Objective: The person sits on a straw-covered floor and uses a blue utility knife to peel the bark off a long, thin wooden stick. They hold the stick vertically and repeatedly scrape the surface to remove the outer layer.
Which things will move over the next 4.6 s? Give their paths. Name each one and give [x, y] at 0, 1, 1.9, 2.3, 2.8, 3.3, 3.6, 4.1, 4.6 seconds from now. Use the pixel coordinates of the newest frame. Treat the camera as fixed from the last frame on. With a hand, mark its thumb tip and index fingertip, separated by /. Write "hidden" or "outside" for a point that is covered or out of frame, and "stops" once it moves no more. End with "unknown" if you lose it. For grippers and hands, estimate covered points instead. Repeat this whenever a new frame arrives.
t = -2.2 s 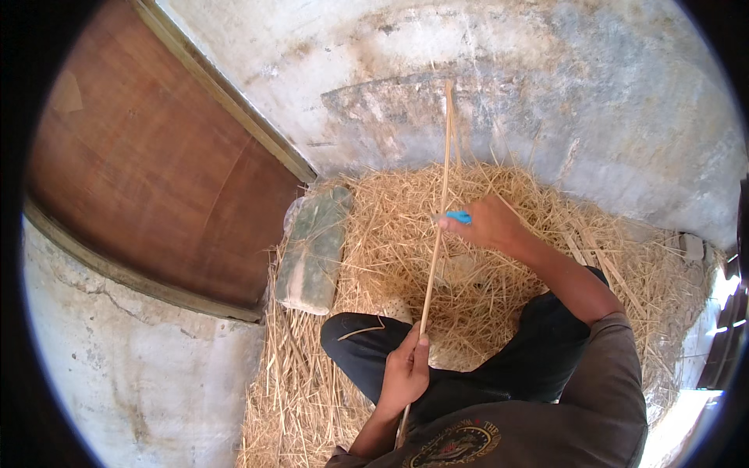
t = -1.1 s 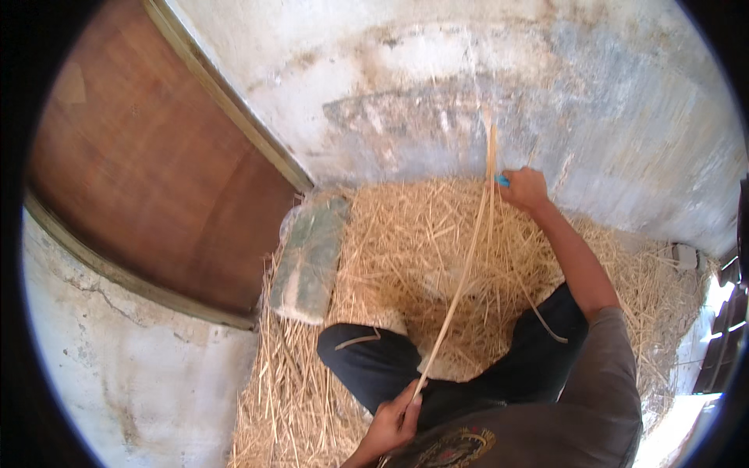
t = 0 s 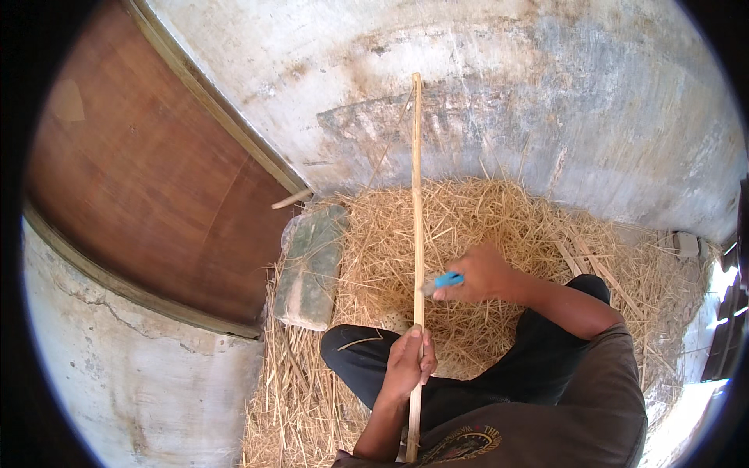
long thin wooden stick: [419, 267] [430, 271] [448, 282] [460, 270] [437, 257] [451, 268] [449, 266] [439, 270] [446, 268]
blue utility knife: [448, 280] [462, 220] [471, 241] [480, 241] [468, 230] [467, 246] [470, 246] [464, 222] [479, 163]
left hand: [413, 330]/[427, 342] [413, 345]/[420, 370] [421, 385]/[427, 404] [431, 404]/[434, 417] [421, 397]/[428, 409] [427, 401]/[432, 411] [426, 396]/[427, 414] [424, 402]/[426, 409] [427, 405]/[431, 410]
right hand: [437, 292]/[462, 276] [440, 246]/[469, 237] [459, 243]/[480, 238] [469, 236]/[491, 238] [452, 245]/[480, 234] [458, 232]/[481, 232] [456, 263]/[483, 248] [452, 229]/[483, 223] [464, 162]/[496, 168]

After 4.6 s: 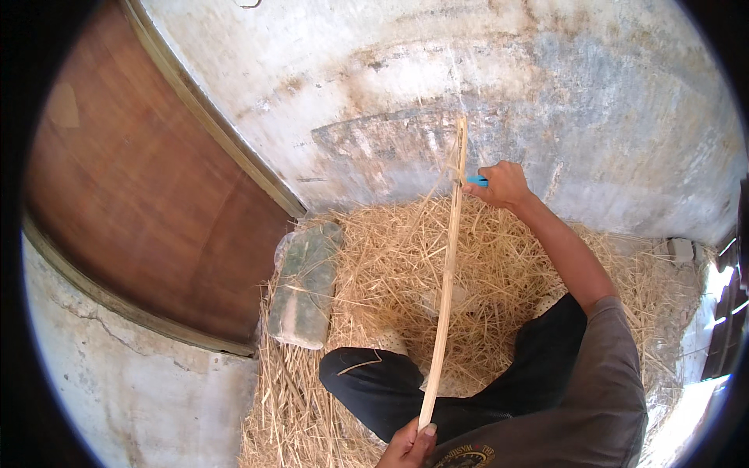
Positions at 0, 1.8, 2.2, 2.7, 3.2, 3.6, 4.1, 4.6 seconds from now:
long thin wooden stick: [447, 290] [420, 303] [432, 305] [463, 310] [448, 303] [452, 304] [463, 305] [453, 301]
blue utility knife: [477, 181] [449, 259] [456, 255] [498, 198] [478, 219] [486, 183] [512, 172] [495, 195]
left hand: [432, 426]/[435, 431] [418, 410]/[420, 421] [426, 415]/[422, 424] [439, 426]/[436, 429] [432, 420]/[429, 422] [434, 427]/[431, 423] [435, 429]/[440, 428] [431, 403]/[431, 414]
right hand: [463, 182]/[494, 186] [432, 272]/[467, 269] [440, 268]/[476, 261] [478, 207]/[508, 218] [461, 231]/[495, 231] [470, 188]/[499, 194] [493, 162]/[513, 185] [474, 193]/[487, 208]

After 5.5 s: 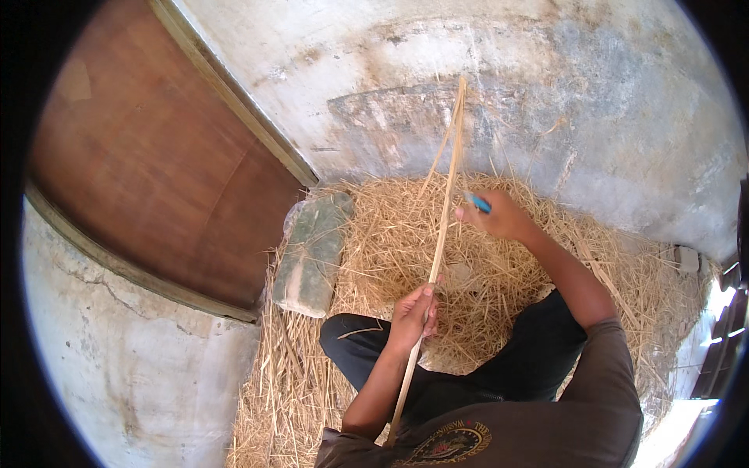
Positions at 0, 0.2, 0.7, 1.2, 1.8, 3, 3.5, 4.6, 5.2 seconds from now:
long thin wooden stick: [437, 263] [434, 261] [436, 275] [420, 275] [436, 274] [452, 284] [435, 286] [449, 290] [459, 296]
blue utility knife: [480, 204] [463, 237] [458, 242] [462, 236] [460, 228] [520, 206] [489, 218] [480, 210] [511, 171]
left hand: [428, 287]/[440, 278] [427, 287]/[438, 279] [431, 309]/[442, 299] [415, 311]/[425, 300] [430, 319]/[440, 305] [431, 354]/[444, 345] [424, 331]/[439, 324] [436, 356]/[440, 342] [442, 356]/[452, 348]
right hand: [459, 212]/[475, 219] [450, 248]/[479, 242] [446, 262]/[477, 239] [449, 250]/[481, 242] [447, 248]/[476, 230] [483, 168]/[496, 192] [472, 223]/[505, 234] [463, 217]/[493, 222] [498, 164]/[522, 187]

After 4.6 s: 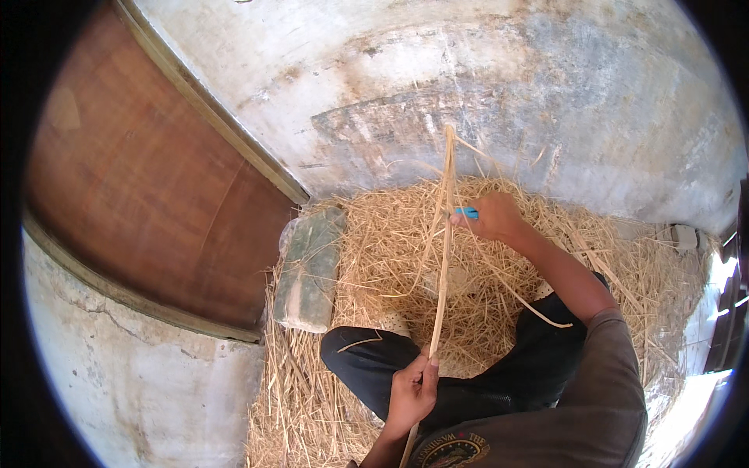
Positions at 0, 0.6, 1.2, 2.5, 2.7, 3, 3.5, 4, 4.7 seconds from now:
long thin wooden stick: [442, 295] [453, 300] [461, 302] [450, 278] [456, 281] [517, 293] [411, 291] [456, 298] [448, 306]
blue utility knife: [468, 213] [496, 171] [511, 174] [479, 178] [490, 149] [486, 172] [477, 218] [484, 175] [483, 185]
left hand: [435, 361]/[438, 347] [441, 361]/[452, 352] [442, 356]/[449, 345] [439, 364]/[453, 359] [441, 373]/[454, 369] [434, 403]/[444, 404] [408, 337]/[422, 329] [444, 371]/[447, 359] [437, 365]/[445, 360]
right hand: [451, 222]/[482, 223] [482, 165]/[509, 186] [497, 176]/[525, 190] [468, 184]/[499, 185] [480, 156]/[507, 157] [532, 141]/[548, 153] [467, 229]/[493, 227] [474, 186]/[494, 185] [474, 189]/[500, 200]

